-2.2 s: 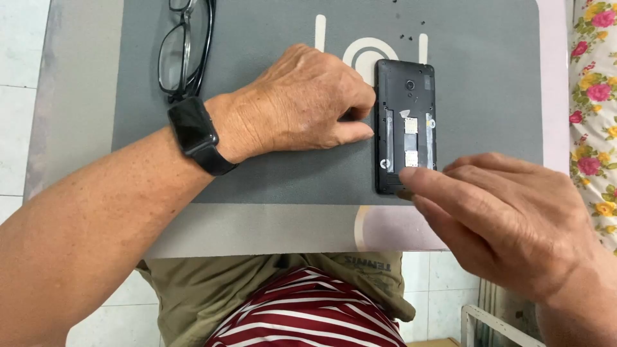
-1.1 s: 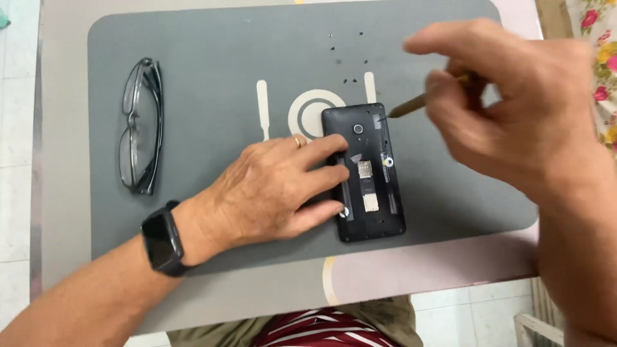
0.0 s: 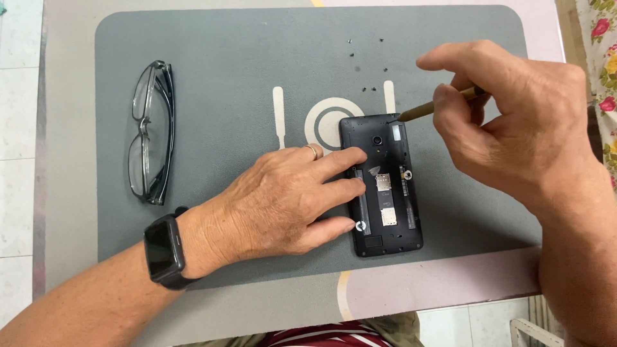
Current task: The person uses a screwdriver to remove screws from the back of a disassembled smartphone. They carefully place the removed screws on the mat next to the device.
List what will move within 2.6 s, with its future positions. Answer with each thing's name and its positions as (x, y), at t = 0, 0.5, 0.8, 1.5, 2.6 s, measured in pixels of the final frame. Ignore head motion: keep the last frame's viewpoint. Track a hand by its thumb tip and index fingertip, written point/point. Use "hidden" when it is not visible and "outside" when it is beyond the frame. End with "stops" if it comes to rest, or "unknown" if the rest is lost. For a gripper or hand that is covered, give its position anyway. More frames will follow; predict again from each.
brass precision screwdriver: (432, 107) (419, 99) (418, 99) (453, 42) (445, 2)
left hand: (350, 220)/(352, 191) (347, 218)/(352, 193) (347, 219)/(352, 192) (370, 266)/(367, 246) (324, 154)/(317, 152)
right hand: (456, 84)/(428, 69) (444, 87)/(399, 48) (439, 78)/(410, 55) (462, 24)/outside (466, 1)/(476, 5)

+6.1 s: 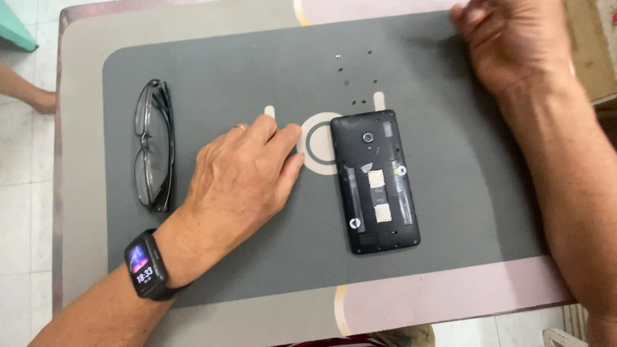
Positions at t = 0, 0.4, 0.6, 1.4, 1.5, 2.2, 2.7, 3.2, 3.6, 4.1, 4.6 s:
brass precision screwdriver: hidden (446, 4) (434, 18) (426, 34) (427, 33) (436, 26) (439, 26) (467, 134) (464, 141) stops
tiny black screw: (369, 52) (369, 52) (369, 52) (369, 52) (368, 50) (374, 35) (376, 32) (405, 145) (404, 152) (400, 153) (396, 154)
left hand: (297, 155)/(288, 140) (297, 153)/(287, 141) (296, 153)/(285, 145) (297, 157)/(288, 142) (297, 157)/(288, 143) (296, 154)/(288, 141) (296, 154)/(285, 144) (295, 153)/(288, 141) (297, 152)/(288, 142) (297, 152)/(287, 142) (339, 168)/(340, 154)
right hand: (474, 3)/outside outside/(465, 7) (435, 1)/(457, 17) (425, 22)/(433, 34) (427, 22)/(435, 32) (443, 9)/(438, 22) (454, 6)/(442, 23) (478, 120)/(466, 125) (472, 127)/(464, 135) (469, 130)/(464, 138) (460, 142)/(463, 142)

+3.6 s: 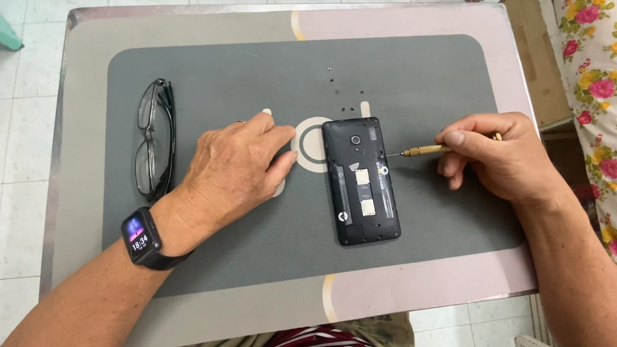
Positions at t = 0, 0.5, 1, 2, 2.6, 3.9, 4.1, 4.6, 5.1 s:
left hand: (291, 152)/(283, 143) (291, 153)/(282, 143) (331, 166)/(332, 152) (360, 169)/(360, 161) (360, 170)/(354, 167) stops
right hand: (446, 135)/(439, 142) (444, 137)/(439, 145) (436, 148)/(439, 147) (426, 151)/(449, 121) (446, 144)/(460, 122) (446, 132)/(442, 134) (446, 132)/(442, 135) (449, 129)/(440, 132) (446, 128)/(431, 134)

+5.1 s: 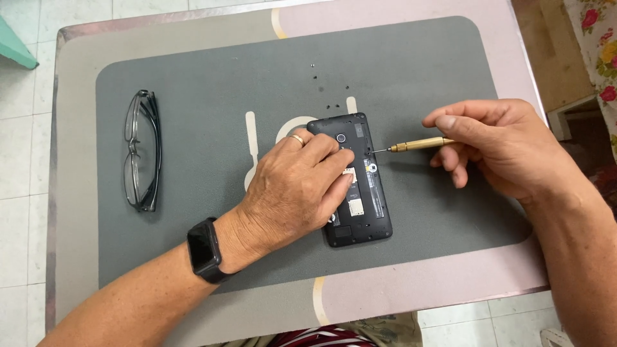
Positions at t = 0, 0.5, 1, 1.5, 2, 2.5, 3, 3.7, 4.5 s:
brass precision screwdriver: (430, 143) (430, 144) (429, 145) (447, 129) (444, 134) (432, 147) (428, 147) (415, 139) (398, 130)
left hand: (347, 170)/(342, 164) (362, 187)/(361, 148) (369, 188)/(365, 150) (369, 179)/(356, 149) (366, 174)/(354, 149) (366, 175)/(351, 153) (366, 176)/(352, 153) (335, 192)/(330, 167) (330, 190)/(327, 170)
right hand: (439, 118)/(425, 125) (434, 120)/(422, 128) (432, 127)/(423, 129) (457, 132)/(456, 123) (474, 118)/(470, 129) (457, 126)/(452, 141) (447, 128)/(444, 144) (385, 139)/(354, 122) (377, 123)/(370, 95)

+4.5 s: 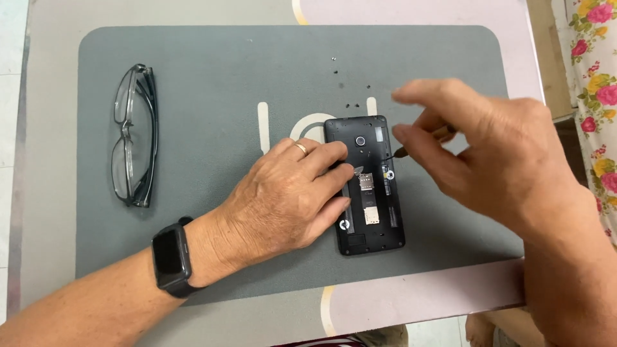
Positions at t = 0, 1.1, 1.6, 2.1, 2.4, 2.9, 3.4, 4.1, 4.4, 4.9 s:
brass precision screwdriver: (429, 138) (417, 142) (424, 132) (423, 134) (430, 137) (433, 143) (435, 138) (430, 149) (420, 158) (431, 153)
right hand: (406, 128)/(405, 98) (401, 139)/(380, 107) (401, 129)/(386, 105) (413, 134)/(389, 99) (408, 135)/(396, 101) (418, 134)/(403, 108) (416, 134)/(406, 93) (422, 146)/(392, 114) (433, 161)/(385, 133) (421, 144)/(397, 120)

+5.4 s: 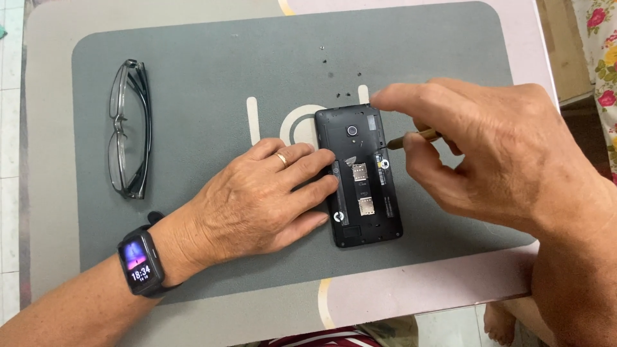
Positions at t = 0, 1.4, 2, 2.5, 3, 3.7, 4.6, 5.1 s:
right hand: (426, 129)/(383, 103) (410, 122)/(390, 108) (423, 132)/(376, 109) (411, 138)/(378, 121) (405, 133)/(390, 104) (403, 127)/(390, 103) (416, 127)/(392, 98) (410, 121)/(396, 95)

